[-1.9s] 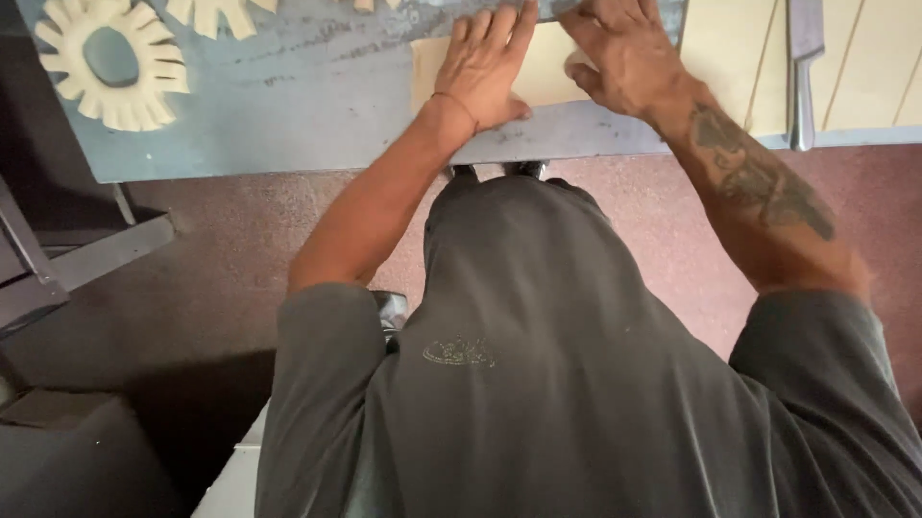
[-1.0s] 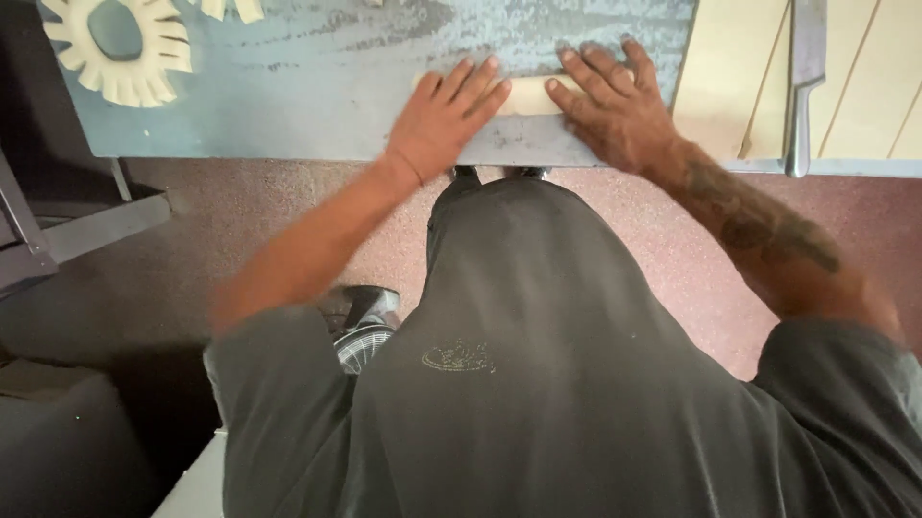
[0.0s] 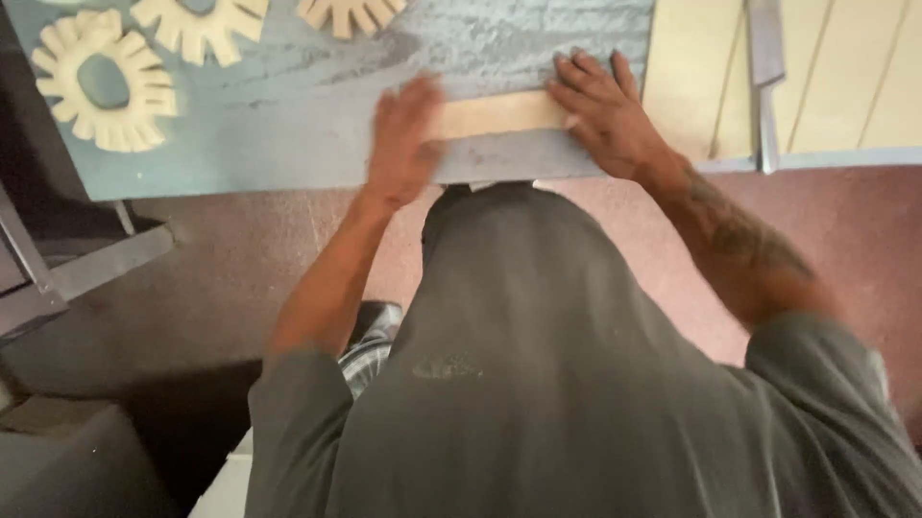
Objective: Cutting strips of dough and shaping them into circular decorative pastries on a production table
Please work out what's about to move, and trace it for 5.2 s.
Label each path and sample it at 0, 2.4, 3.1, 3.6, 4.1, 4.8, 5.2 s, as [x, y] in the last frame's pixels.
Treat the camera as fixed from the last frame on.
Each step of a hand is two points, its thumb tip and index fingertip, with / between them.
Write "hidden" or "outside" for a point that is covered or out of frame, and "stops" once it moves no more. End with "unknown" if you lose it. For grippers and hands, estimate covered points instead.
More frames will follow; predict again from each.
dough strip: [501, 112] [515, 111] [520, 120] [544, 118] [554, 110] [530, 116] [517, 118]
large steel knife: [765, 72] [614, 170] [604, 191] [587, 189] [554, 178] [530, 184] [512, 192]
left hand: [441, 147]/[438, 93] [580, 108]/[605, 99] [579, 121]/[605, 95] [561, 118]/[556, 113] [539, 126]/[538, 115] [517, 123]/[520, 119] [506, 128]/[507, 119]
right hand: [567, 122]/[549, 84] [621, 244]/[618, 182] [609, 250]/[609, 196] [590, 251]/[593, 193] [562, 242]/[562, 187] [533, 245]/[536, 189] [521, 244]/[526, 188]

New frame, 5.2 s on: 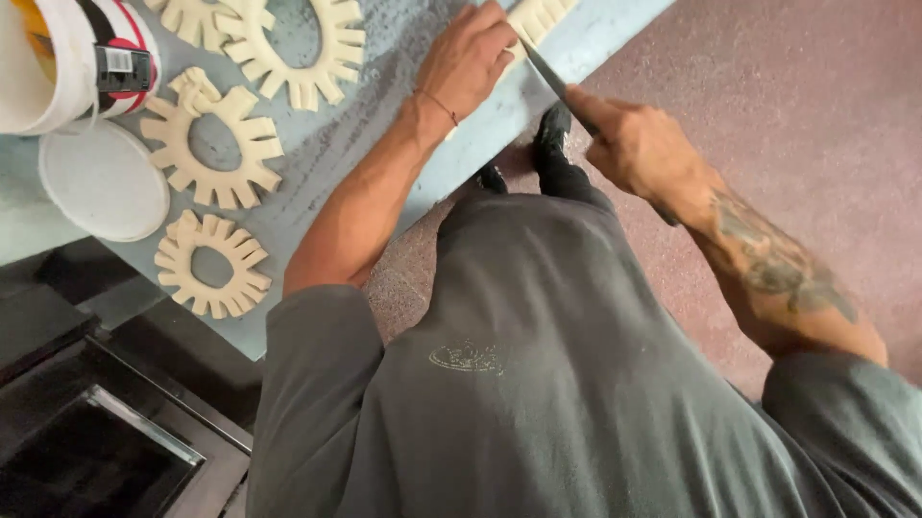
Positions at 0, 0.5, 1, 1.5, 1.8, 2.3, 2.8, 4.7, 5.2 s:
dough strip: [521, 37] [513, 45] [503, 61] [493, 74] [487, 76] [478, 88] [470, 90] [521, 63] [551, 46]
large steel knife: [565, 94] [572, 103] [544, 115] [525, 124] [524, 125] [509, 138] [503, 147] outside outside
left hand: [517, 56]/[513, 46] [502, 65]/[499, 58] [495, 75]/[484, 76] [484, 83]/[476, 85] [473, 97]/[471, 90] [464, 110]/[460, 104] [454, 120]/[451, 114] [471, 19]/outside [553, 90]/[533, 45]
right hand: [609, 138]/[575, 83] [613, 149]/[572, 101] [586, 165]/[542, 108] [559, 175]/[527, 119] [560, 178]/[518, 129] [548, 187]/[508, 139] [535, 189]/[497, 147] outside/[529, 20] outside/[548, 5]

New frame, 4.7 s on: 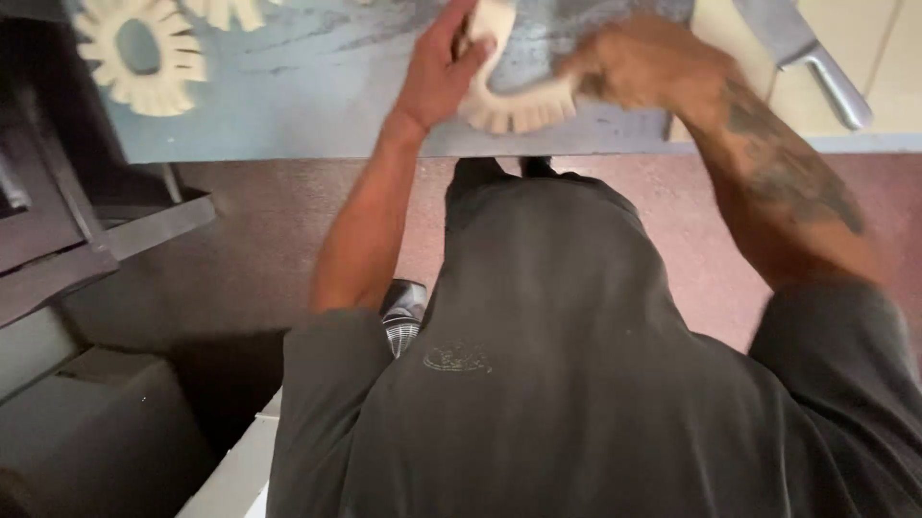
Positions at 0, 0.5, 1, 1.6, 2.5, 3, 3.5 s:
dough strip: [501, 109] [539, 108] [539, 99] [545, 104] [547, 91] [550, 85] [550, 83]
left hand: [488, 41]/outside [518, 147]/[526, 100] [537, 31]/outside [542, 19]/[537, 24] [570, 24]/[552, 21] [530, 24]/[549, 21] [550, 10]/[559, 11]
right hand: [580, 96]/[528, 82] [597, 87]/[556, 81] [594, 33]/[608, 7] [597, 43]/[609, 31] outside outside [583, 14]/[588, 17]

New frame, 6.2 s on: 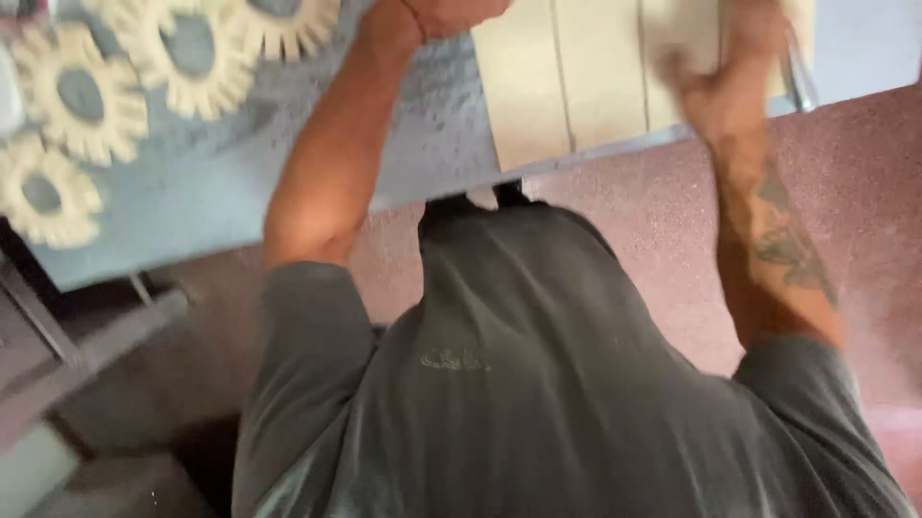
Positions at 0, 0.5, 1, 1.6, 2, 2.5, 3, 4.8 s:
dough strip: [521, 83] [428, 115] [445, 118] [439, 129] [425, 139] [440, 130] [429, 138] [479, 124]
large steel knife: [795, 60] [736, 21] [736, 21] [736, 21] [736, 21] [736, 21] [736, 21] [539, 150]
left hand: [413, 35]/[432, 14] [332, 203]/[352, 181] [391, 136]/[403, 119] [437, 162]/[419, 112] [408, 183]/[387, 127] [433, 156]/[415, 124] [384, 188]/[370, 155] [518, 105]/[521, 77]
right hand: [658, 66]/[710, 10] [498, 123]/[486, 99] [456, 106]/[448, 101] [451, 142]/[417, 114] [471, 157]/[429, 119] [439, 156]/[415, 115] [480, 144]/[444, 104] [570, 206]/[552, 163]

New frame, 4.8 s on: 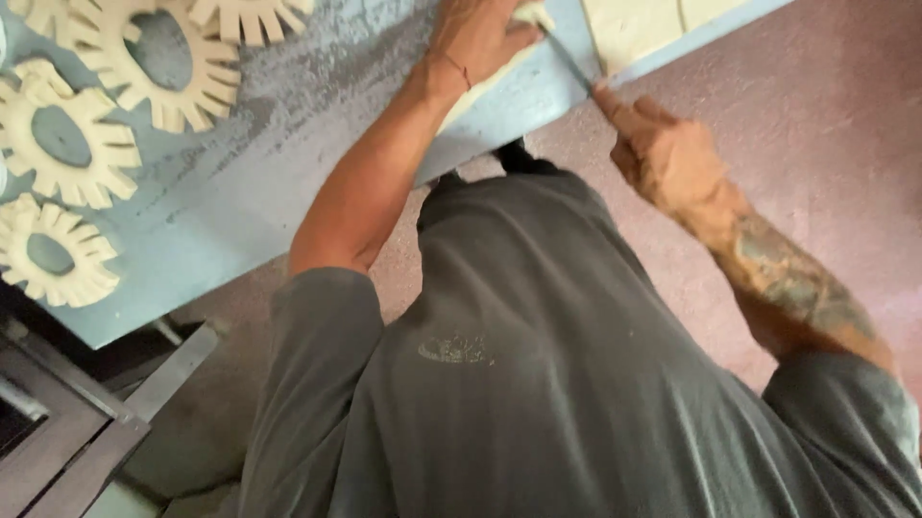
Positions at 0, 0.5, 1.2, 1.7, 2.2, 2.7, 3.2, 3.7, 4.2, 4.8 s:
dough strip: [493, 72] [521, 44] [522, 32] [519, 47] [503, 59] [480, 75] [471, 92] [463, 104] [448, 115] [441, 125]
large steel knife: [582, 79] [582, 91] [558, 97] [545, 112] [531, 121] [520, 149] [512, 165] [485, 173] [464, 181] [469, 210]
left hand: [541, 35]/[540, 1] [530, 42]/[517, 38] [517, 51]/[505, 56] [508, 59]/[501, 52] [490, 72]/[483, 74] [471, 83]/[461, 90] [464, 104]/[453, 107] [453, 112]/[440, 119] [442, 122]/[434, 126] [428, 135]/[419, 140]
right hand: [628, 135]/[601, 89] [628, 144]/[601, 96] [602, 149]/[575, 103] [585, 158]/[558, 110] [571, 178]/[543, 124] [566, 195]/[536, 143] [551, 210]/[524, 163] [524, 211]/[497, 165] [509, 221]/[484, 172] [508, 246]/[476, 194]

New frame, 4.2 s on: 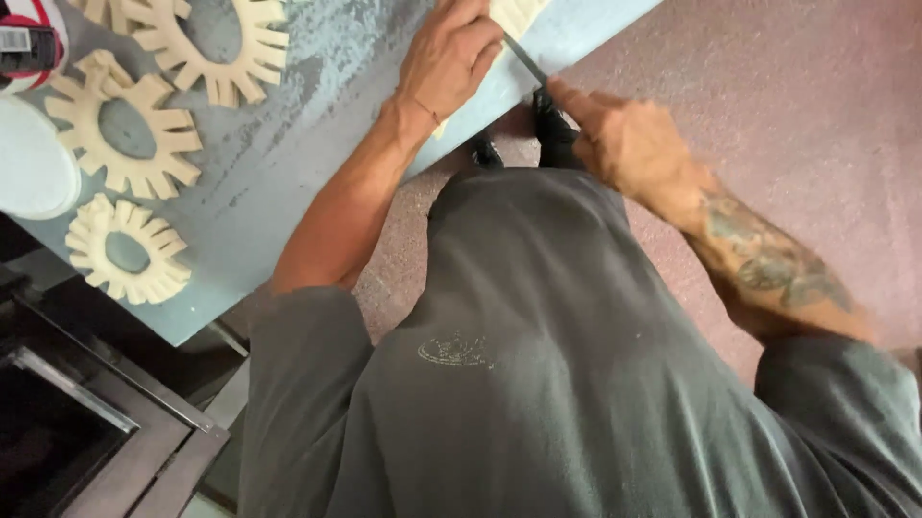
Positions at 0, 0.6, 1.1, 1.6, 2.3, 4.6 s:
dough strip: [507, 24] [499, 39] [481, 54] [470, 62] [456, 78] outside
large steel knife: [542, 78] [552, 109] [525, 125] [507, 130] [501, 155] outside
left hand: [501, 35]/[492, 41] [486, 55]/[477, 61] [474, 69]/[461, 79] [465, 82]/[457, 85] [454, 98]/[442, 103] outside
right hand: [594, 128]/[559, 73] [598, 153]/[555, 97] [580, 160]/[544, 110] [559, 164]/[524, 120] [555, 178]/[520, 136] outside

